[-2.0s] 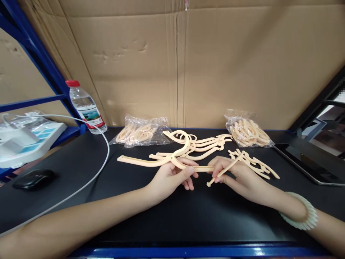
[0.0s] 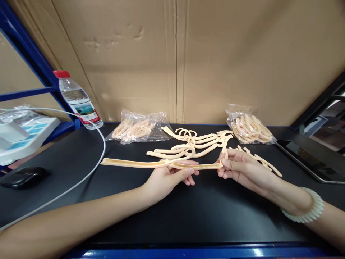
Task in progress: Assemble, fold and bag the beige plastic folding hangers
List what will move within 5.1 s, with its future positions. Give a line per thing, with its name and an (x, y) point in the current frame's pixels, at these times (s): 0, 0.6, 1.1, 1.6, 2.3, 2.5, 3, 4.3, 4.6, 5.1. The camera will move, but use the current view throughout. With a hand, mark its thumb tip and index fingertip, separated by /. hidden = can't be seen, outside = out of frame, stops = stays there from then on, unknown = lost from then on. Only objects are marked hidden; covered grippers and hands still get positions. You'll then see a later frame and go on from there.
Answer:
beige folding hanger: (167, 163) (168, 159) (167, 155) (168, 154) (189, 138) (188, 145) (185, 150) (185, 150) (187, 147) (189, 139)
beige hanger end piece: (225, 148) (234, 146) (235, 147) (239, 149) (250, 129) (241, 134) (238, 133) hidden hidden hidden
bunch of beige folding hangers: (194, 140) (194, 140) (194, 140) (194, 140) (194, 140) (194, 140) (194, 140) (197, 139) (197, 138) (201, 135)
left hand: (198, 169)/(199, 166) (198, 165)/(198, 163) (193, 160)/(195, 161) (193, 160)/(195, 161) (167, 133)/(161, 132) (169, 140)/(158, 138) (166, 149)/(158, 148) (175, 155)/(180, 152) (181, 150)/(187, 148) (181, 137)/(185, 138)
right hand: (219, 162)/(225, 164) (217, 159)/(223, 162) (216, 161)/(220, 164) (214, 165)/(223, 166) (239, 133)/(240, 136) (242, 131)/(243, 129) (235, 134)/(233, 131) (213, 150)/(206, 149) (212, 151)/(207, 149) (214, 140)/(212, 142)

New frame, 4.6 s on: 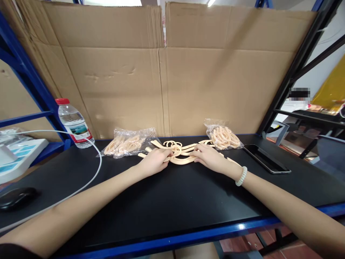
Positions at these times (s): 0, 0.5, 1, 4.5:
left hand: (169, 160)/(174, 158) (169, 149)/(172, 150) (173, 159)/(172, 151) (176, 180)/(181, 182)
right hand: (195, 159)/(191, 157) (196, 150)/(195, 151) (198, 154)/(195, 152) (220, 133)/(218, 134)

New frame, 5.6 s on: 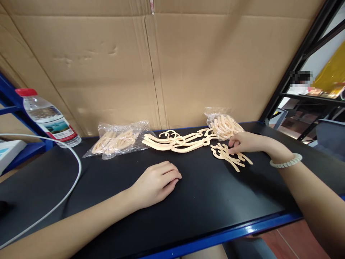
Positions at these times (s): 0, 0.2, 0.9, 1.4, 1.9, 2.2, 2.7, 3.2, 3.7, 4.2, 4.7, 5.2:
beige folding hanger: (171, 147) (171, 147) (171, 147) (171, 147) (171, 149) (171, 150) (171, 150) (170, 141) (193, 151) (200, 147) (200, 146) (213, 156)
beige hanger end piece: hidden hidden hidden hidden hidden hidden hidden hidden (266, 165) (256, 147) (249, 154) (241, 162)
beige hanger end piece: (233, 150) (233, 150) (225, 143) (177, 183) (143, 142) (141, 143) (137, 138) (117, 142) (150, 159) (137, 152) (148, 157) (148, 156)
left hand: (176, 179)/(182, 180) (176, 179)/(182, 180) (176, 178)/(183, 176) (169, 169)/(174, 169) (155, 148)/(153, 151) (152, 147)/(149, 152) (153, 146)/(149, 149) (142, 143)/(139, 143) (170, 163)/(169, 161) (151, 154)/(154, 157) (158, 159)/(158, 163) (160, 159)/(161, 168)
right hand: (228, 153)/(233, 150) (231, 153)/(233, 152) (217, 140)/(219, 136) (169, 171)/(177, 168) (181, 153)/(181, 156) (185, 151)/(184, 154) (188, 156)/(185, 159) (180, 166)/(178, 156) (177, 161)/(172, 158) (186, 152)/(182, 154) (180, 165)/(181, 156) (175, 177)/(172, 169)

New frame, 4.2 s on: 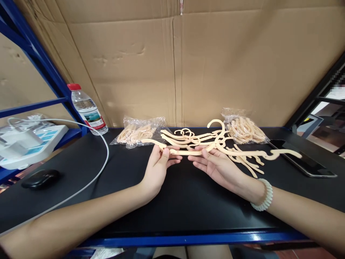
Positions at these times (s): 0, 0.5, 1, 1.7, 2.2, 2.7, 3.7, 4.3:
beige folding hanger: (218, 145) (219, 145) (232, 156) (237, 155) (236, 155) (236, 155) (232, 151) (236, 148)
beige hanger end piece: (283, 152) (273, 158) (264, 165) (276, 172) (273, 168) (269, 161) (278, 152) (292, 164)
beige hanger end piece: (157, 144) (167, 150) (168, 149) (176, 148) (176, 150) (177, 151) (177, 152) (173, 151)
left hand: (170, 147)/(172, 150) (176, 153)/(176, 156) (179, 152)/(179, 160) (186, 157)/(180, 156) (187, 160)/(184, 161) (188, 161)/(184, 162) (189, 163)/(183, 166) (188, 161)/(184, 162)
right hand: (204, 149)/(200, 150) (197, 161)/(198, 152) (192, 171)/(189, 164) (195, 164)/(192, 159) (196, 166)/(194, 162) (196, 169)/(193, 165) (193, 172)/(194, 168) (193, 164)/(194, 160)

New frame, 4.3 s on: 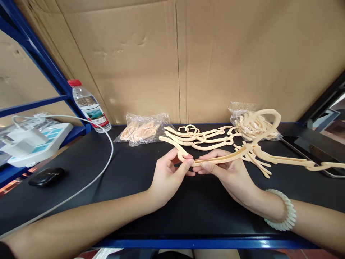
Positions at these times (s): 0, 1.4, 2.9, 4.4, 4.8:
beige folding hanger: (251, 146) (204, 148) (209, 170) stops
beige hanger end piece: (327, 165) (276, 194) hidden (302, 194) (302, 194)
beige hanger end piece: (178, 148) (129, 165) (156, 181) (149, 177) (149, 177)
left hand: (195, 159)/(191, 161) (159, 164)/(149, 171) (155, 184)/(158, 181) (171, 147)/(176, 142) (172, 149)/(178, 140)
right hand: (201, 163)/(201, 159) (248, 186)/(243, 170) (264, 180)/(257, 179) (249, 143)/(250, 144) (244, 150)/(245, 149)

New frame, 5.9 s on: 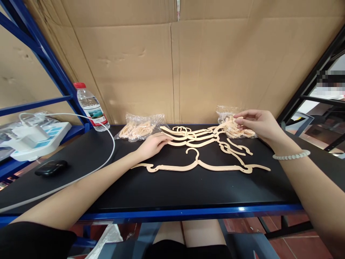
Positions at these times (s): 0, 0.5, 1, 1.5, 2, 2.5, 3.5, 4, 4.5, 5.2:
beige folding hanger: (187, 142) (186, 137) (189, 130) (197, 129) (201, 135) (203, 135) (215, 130) stops
beige hanger end piece: (227, 124) (203, 127) (204, 124) (192, 127) (188, 128) (173, 129) (166, 133) (170, 134) stops
left hand: (169, 141)/(173, 141) (170, 136)/(175, 136) (168, 133)/(173, 133) (176, 137)/(183, 134) (189, 147)/(191, 142) (178, 133)/(178, 138) (179, 144)/(176, 141) (180, 143)/(176, 144) (181, 146)/(179, 144) (182, 147)/(178, 145)
right hand: (234, 120)/(235, 119) (211, 133)/(211, 132) (205, 134)/(206, 135) (195, 137)/(194, 139) (193, 136)/(192, 136) (190, 141)/(192, 138) (200, 139)/(201, 125) (200, 140)/(201, 128) (200, 141)/(202, 130) (202, 140)/(204, 130)

